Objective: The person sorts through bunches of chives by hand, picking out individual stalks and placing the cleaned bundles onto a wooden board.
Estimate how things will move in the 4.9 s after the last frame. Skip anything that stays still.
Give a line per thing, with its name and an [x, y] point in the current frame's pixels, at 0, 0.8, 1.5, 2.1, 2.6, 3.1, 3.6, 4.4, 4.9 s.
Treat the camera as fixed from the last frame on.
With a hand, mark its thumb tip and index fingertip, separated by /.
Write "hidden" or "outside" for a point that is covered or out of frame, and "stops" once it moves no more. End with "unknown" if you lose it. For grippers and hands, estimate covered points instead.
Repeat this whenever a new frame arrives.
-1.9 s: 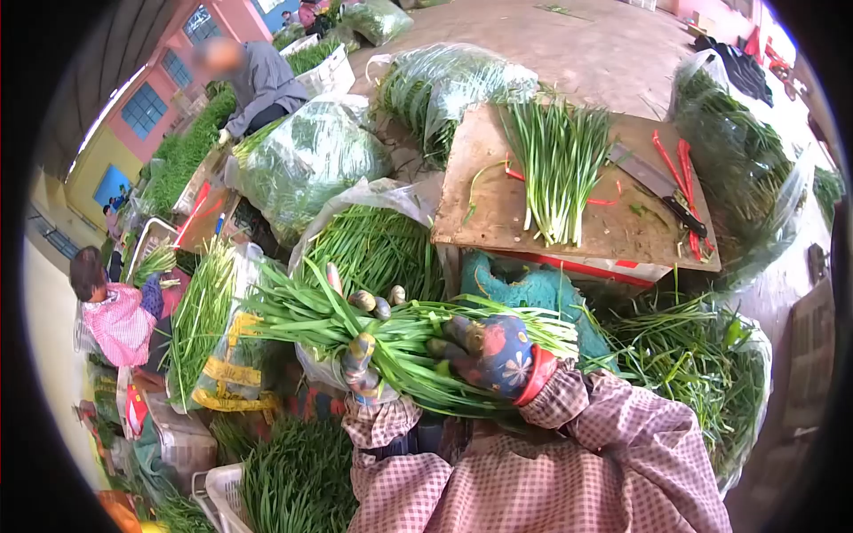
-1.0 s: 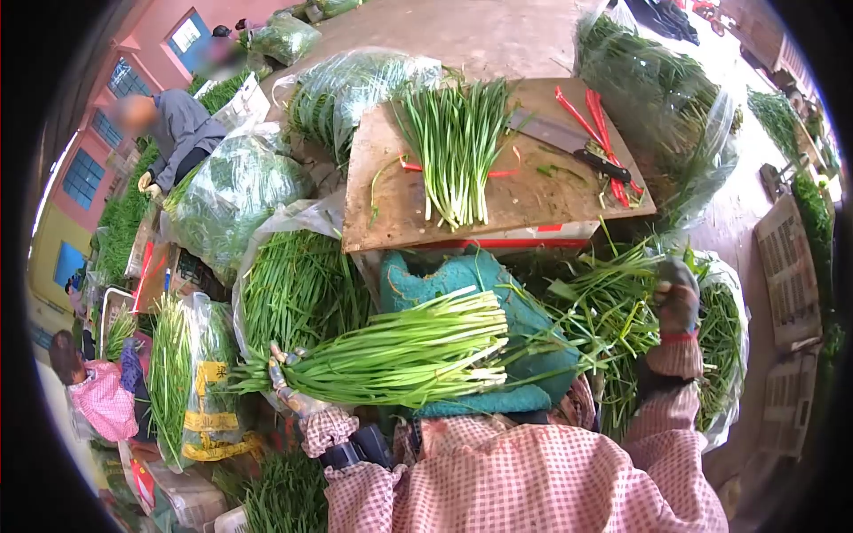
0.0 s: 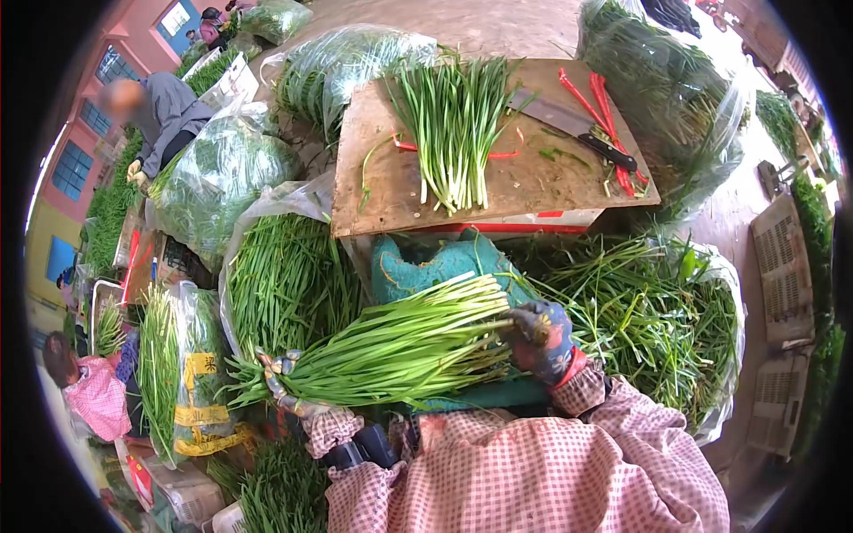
bunch of green chives: [380, 352] [388, 348] [338, 372] [371, 356] [350, 364] [359, 352] [245, 258] outside [626, 29]
left hand: [265, 371]/[259, 348] [268, 371]/[259, 348] [259, 363]/[263, 323] [263, 359]/[256, 325] [263, 357]/[254, 326] [260, 346]/[251, 322] [234, 315]/[224, 222] [553, 125]/[541, 60] [571, 51]/outside
right hand: [507, 330]/[509, 317] [640, 279]/[636, 286] [387, 351]/[385, 348] [572, 295]/[569, 279] [402, 300]/[404, 297] [463, 197]/[466, 166] [369, 356]/[303, 263] [625, 17]/outside [636, 10]/[594, 2]

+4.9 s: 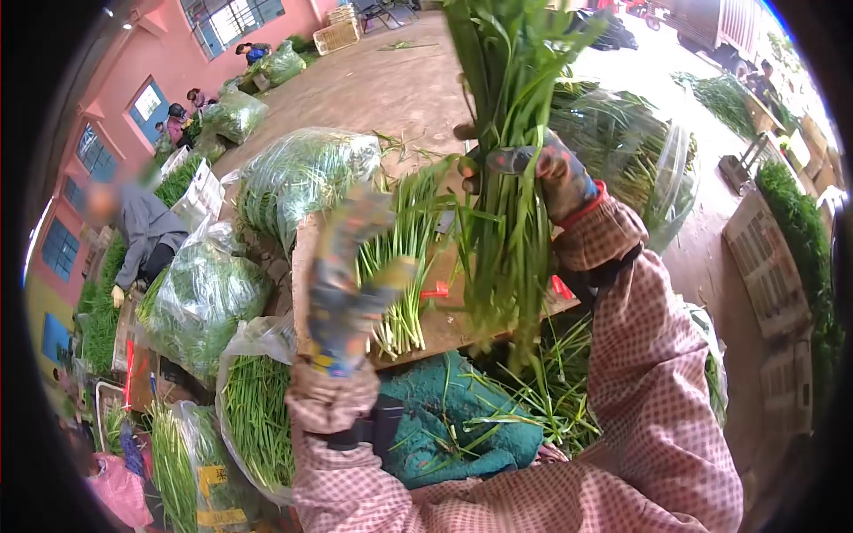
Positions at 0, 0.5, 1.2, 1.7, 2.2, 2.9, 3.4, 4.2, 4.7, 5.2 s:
bunch of green chives: [509, 173] [372, 406] [349, 469] [365, 464] [369, 469] [372, 470] [355, 477] [370, 474] [377, 470] [381, 470]
left hand: [426, 269]/[377, 191] [296, 367]/[293, 318] [270, 475]/[258, 442] [278, 474]/[269, 448] [282, 476]/[276, 464] [278, 475]/[273, 458] [277, 477]/[270, 457] [281, 474]/[278, 456] [280, 469]/[276, 454] [287, 472]/[284, 455]
right hand: [518, 144]/[472, 144] [365, 398]/[342, 391] [445, 413]/[434, 392] [460, 480]/[451, 456] [447, 434]/[439, 417] [580, 397]/[582, 393] [409, 452]/[414, 440] [541, 401]/[541, 388] [497, 442]/[502, 440] [444, 438]/[424, 398]

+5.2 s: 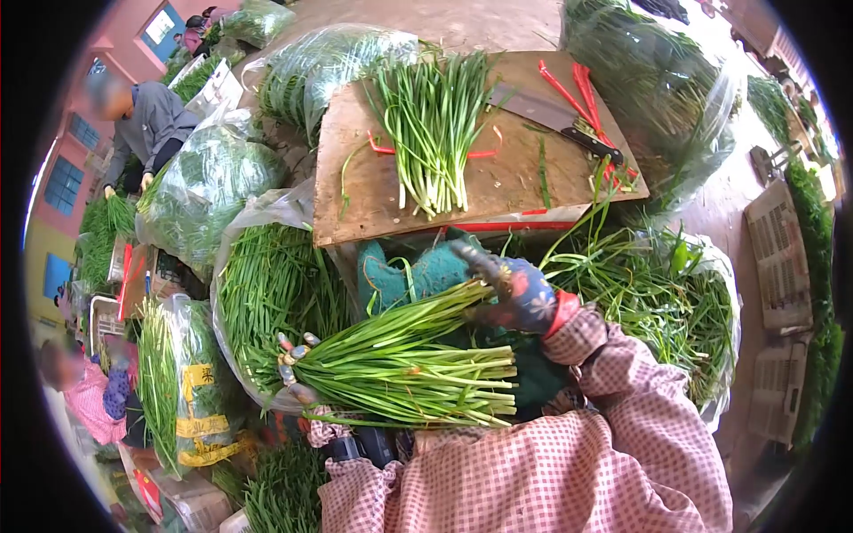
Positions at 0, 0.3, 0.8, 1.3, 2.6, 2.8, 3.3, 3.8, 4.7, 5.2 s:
bunch of green chives: [389, 362] [389, 363] [390, 365] [386, 367] [382, 364] [375, 368] [387, 367] [386, 366] [372, 367] [377, 367]
left hand: [280, 359]/[279, 338] [282, 352]/[278, 327] [280, 354]/[276, 330] [276, 357]/[275, 332] [275, 353]/[275, 326] [273, 357]/[272, 331] [280, 359]/[279, 334] [282, 365]/[281, 345] [264, 361]/[258, 331] [269, 358]/[264, 331]
right hand: [483, 310]/[470, 252] [496, 310]/[486, 293] [590, 260]/[594, 241] [594, 260]/[594, 257] [492, 333]/[489, 318] [448, 334]/[455, 323] [565, 257]/[579, 257] [501, 331]/[489, 322] [474, 315]/[468, 306] [480, 284]/[475, 281]

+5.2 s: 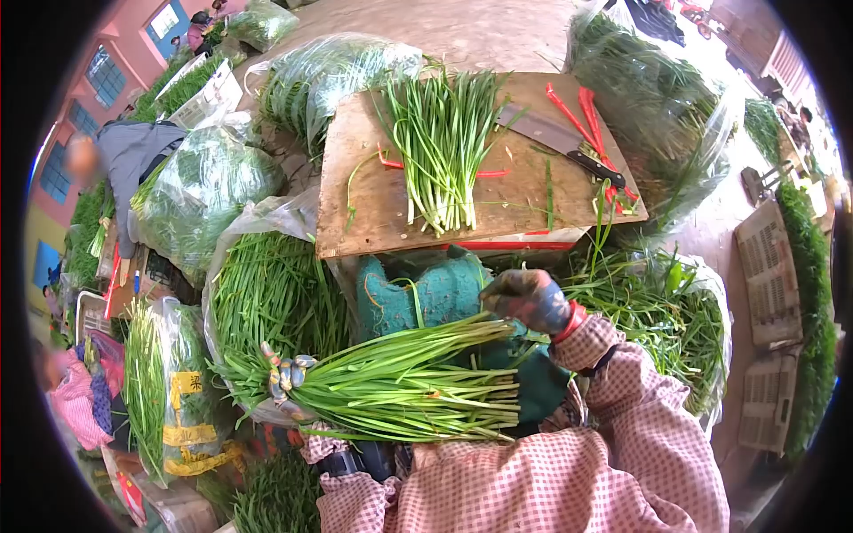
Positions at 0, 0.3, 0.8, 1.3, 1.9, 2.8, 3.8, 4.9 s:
left hand: [268, 371]/[264, 342] [269, 373]/[265, 347] [274, 380]/[271, 353] [286, 392]/[280, 355] [291, 388]/[285, 355] [278, 391]/[275, 366] [277, 385]/[275, 361] [275, 361]/[272, 339]
right hand: [491, 302]/[486, 299] [579, 254]/[572, 247] [482, 318]/[472, 293] [555, 283]/[549, 277] [491, 326]/[495, 312] [488, 337]/[483, 322] [660, 279]/[660, 272] [520, 344]/[517, 329]

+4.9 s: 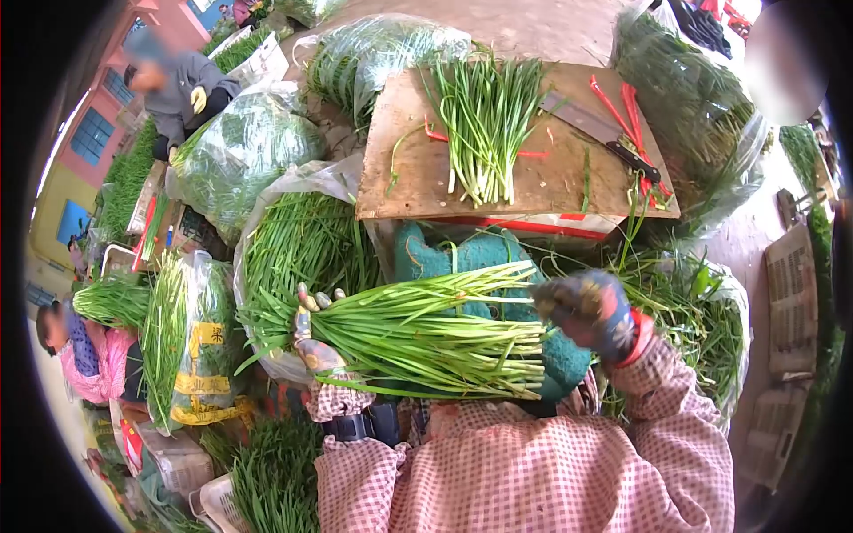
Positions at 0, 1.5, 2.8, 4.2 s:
bunch of green chives: [407, 336] [411, 339] [412, 338] [386, 338]
left hand: [302, 307]/[303, 287] [295, 322]/[300, 297] [299, 324]/[299, 300] [289, 324]/[285, 294]
right hand: [544, 309]/[543, 295] [641, 300]/[638, 285] [646, 276]/[647, 255] [447, 315]/[454, 300]

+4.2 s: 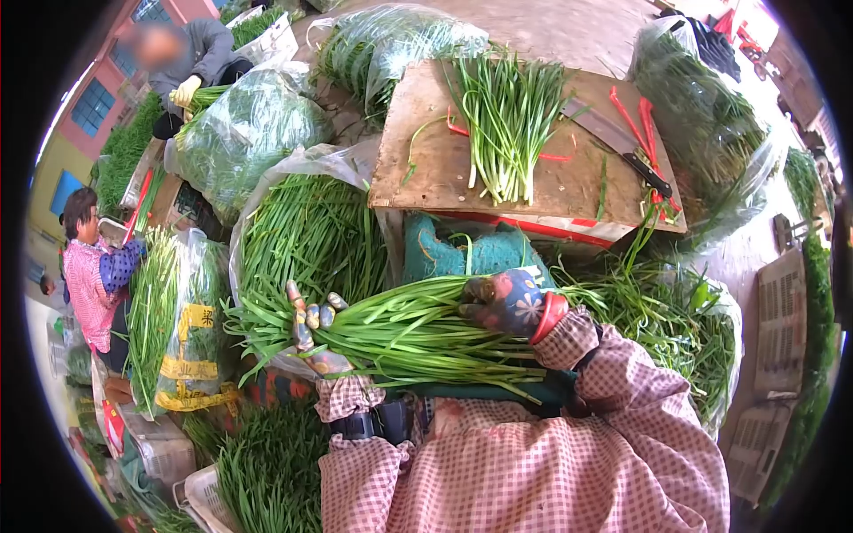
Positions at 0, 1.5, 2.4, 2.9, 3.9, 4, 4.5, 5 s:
bunch of green chives: [400, 333] [392, 334] [400, 329] [407, 325] [403, 331] [404, 328] [405, 327] [422, 326]
left hand: [296, 313]/[291, 280] [287, 331]/[283, 286] [291, 304]/[294, 274] [294, 305]/[298, 277] [300, 307]/[307, 279] [297, 306]/[303, 276] [293, 324]/[300, 277] [301, 307]/[308, 286]
right hand: [465, 312]/[472, 297] [509, 318]/[493, 256] [499, 350]/[487, 308] [515, 262]/[508, 228] [481, 331]/[451, 306] [451, 318]/[429, 283] [556, 281]/[564, 281] [602, 312]/[604, 295]

